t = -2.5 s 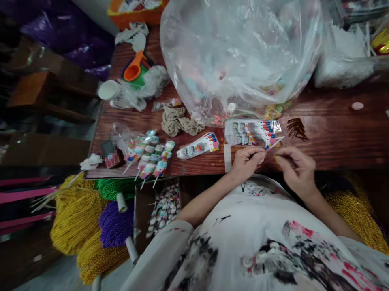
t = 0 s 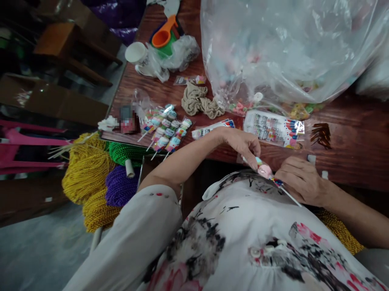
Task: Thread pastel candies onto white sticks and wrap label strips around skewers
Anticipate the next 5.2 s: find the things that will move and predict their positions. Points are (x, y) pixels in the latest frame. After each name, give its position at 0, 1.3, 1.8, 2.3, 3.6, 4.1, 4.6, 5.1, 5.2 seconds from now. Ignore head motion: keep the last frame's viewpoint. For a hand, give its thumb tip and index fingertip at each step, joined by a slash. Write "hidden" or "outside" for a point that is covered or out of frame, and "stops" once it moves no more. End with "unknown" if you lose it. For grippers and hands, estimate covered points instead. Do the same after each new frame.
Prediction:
wrapped pastel marshmallow skewer: (265, 171) (260, 153) hidden hidden hidden hidden hidden hidden hidden
pastel marshmallow skewer: hidden hidden hidden hidden hidden hidden (370, 145) (315, 133) (310, 133)
left hand: (256, 171)/(254, 167) (258, 156)/(268, 156) (174, 185)/(173, 184) (272, 136)/(280, 127) (269, 125)/(268, 128) (266, 125)/(266, 129) (265, 125)/(266, 129) (269, 126)/(265, 129) (270, 127)/(266, 129)

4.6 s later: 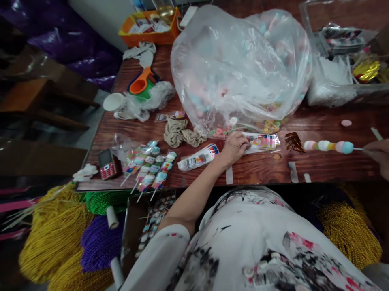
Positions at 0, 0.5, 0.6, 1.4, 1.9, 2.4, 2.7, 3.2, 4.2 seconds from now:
pastel marshmallow skewer: (330, 146) (285, 146) (282, 146) (270, 151) (269, 160) (262, 161) (260, 163) (259, 165) (259, 166)
clear printed candy wrapper: (255, 143) (253, 143) (253, 143) (255, 147) (253, 158) (253, 159) (255, 161) stops
left hand: (246, 144)/(248, 147) (250, 144)/(247, 147) (250, 145)/(247, 147) (248, 151)/(258, 140) (250, 161)/(256, 158) (253, 165)/(260, 159) (268, 172)/(264, 164) (266, 171)/(263, 165) (257, 167)/(260, 164)
right hand: (361, 147)/(361, 147) (317, 155)/(312, 156) (314, 156)/(309, 157) (297, 160)/(290, 159) (303, 169)/(293, 168) (289, 165)/(283, 164) (289, 167)/(282, 168) (286, 167)/(281, 170) (287, 170)/(281, 174)

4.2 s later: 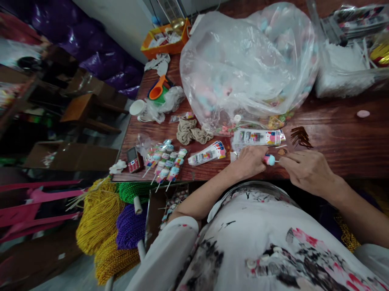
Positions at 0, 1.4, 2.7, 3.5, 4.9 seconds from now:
pastel marshmallow skewer: (262, 160) (269, 159) (252, 180) (247, 188) (261, 158)
clear printed candy wrapper: (260, 159) (269, 161) (252, 180) (247, 188) (261, 158)
left hand: (261, 162)/(264, 159) (267, 152)/(272, 148) (271, 173)/(266, 174) (266, 183)/(260, 188) (269, 155)/(269, 159)
right hand: (290, 164)/(284, 168) (271, 152)/(266, 151) (273, 164)/(262, 166) (271, 180)/(264, 183) (302, 138)/(303, 140)

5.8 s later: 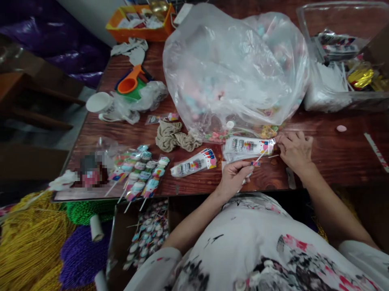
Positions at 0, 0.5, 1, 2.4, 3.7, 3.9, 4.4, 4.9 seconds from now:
pastel marshmallow skewer: (248, 170) (249, 171) (249, 176) (243, 213) (265, 181) (268, 186) (250, 185) hidden
clear printed candy wrapper: (248, 170) (249, 171) (249, 176) (243, 213) (265, 181) (268, 186) (250, 185) hidden
gold twist tie: (278, 141) (258, 164) (250, 167) (262, 219) (271, 165) (271, 166) (264, 188) hidden
left hand: (256, 167)/(255, 169) (258, 165)/(260, 166) (256, 172)/(255, 176) (259, 233)/(258, 215) (272, 176)/(272, 153) (272, 183)/(277, 178) (251, 190)/(259, 186) (174, 248)/(176, 240)
right hand: (281, 142)/(281, 144) (267, 167)/(262, 167) (258, 173)/(260, 166) (268, 222)/(263, 223) (274, 173)/(274, 177) (276, 174)/(274, 179) (257, 191)/(259, 190) (253, 191)/(251, 194)

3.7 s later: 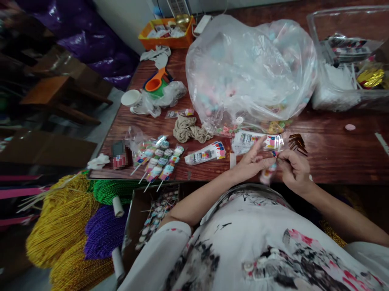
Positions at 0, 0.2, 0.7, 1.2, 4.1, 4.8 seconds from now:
pastel marshmallow skewer: (269, 167) (272, 172) (255, 172) hidden hidden hidden
clear printed candy wrapper: (269, 167) (272, 172) (255, 172) hidden hidden hidden
gold twist tie: (275, 154) (276, 155) (268, 175) hidden hidden hidden
pastel marshmallow skewer: hidden hidden hidden hidden (313, 136) (284, 149)
left hand: (276, 162)/(277, 143) (276, 167)/(281, 166) (256, 176)/(263, 174) (184, 226)/(185, 220) (252, 144)/(251, 145) (257, 144)/(255, 145)
right hand: (279, 161)/(278, 164) (280, 161)/(278, 166) (261, 177)/(264, 178) (258, 179)/(256, 182) (349, 148)/(346, 147) (319, 158)/(308, 156)

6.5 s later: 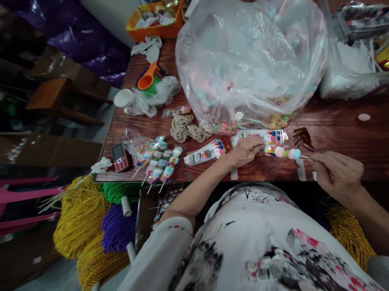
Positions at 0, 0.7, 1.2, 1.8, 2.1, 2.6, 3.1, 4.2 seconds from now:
pastel marshmallow skewer: (283, 152) (272, 153) (261, 156) (265, 150) (259, 148) (256, 147) (245, 143) (239, 145)
clear printed candy wrapper: (258, 149) (256, 149) (252, 152) (245, 137) (235, 132) (240, 136) (235, 136) (236, 143)
left hand: (264, 148)/(267, 148) (255, 153)/(263, 149) (259, 154)/(263, 154) (247, 128)/(253, 125) (255, 127)/(251, 143) (266, 139)/(260, 149) (231, 119)/(241, 136) (222, 123)/(237, 139)
right hand: (315, 162)/(307, 159) (299, 166)/(293, 164) (284, 167)/(280, 167) (284, 165)/(281, 162) (275, 162)/(273, 165) (270, 161)/(265, 161) (267, 160)/(261, 158) (261, 164)/(259, 169)

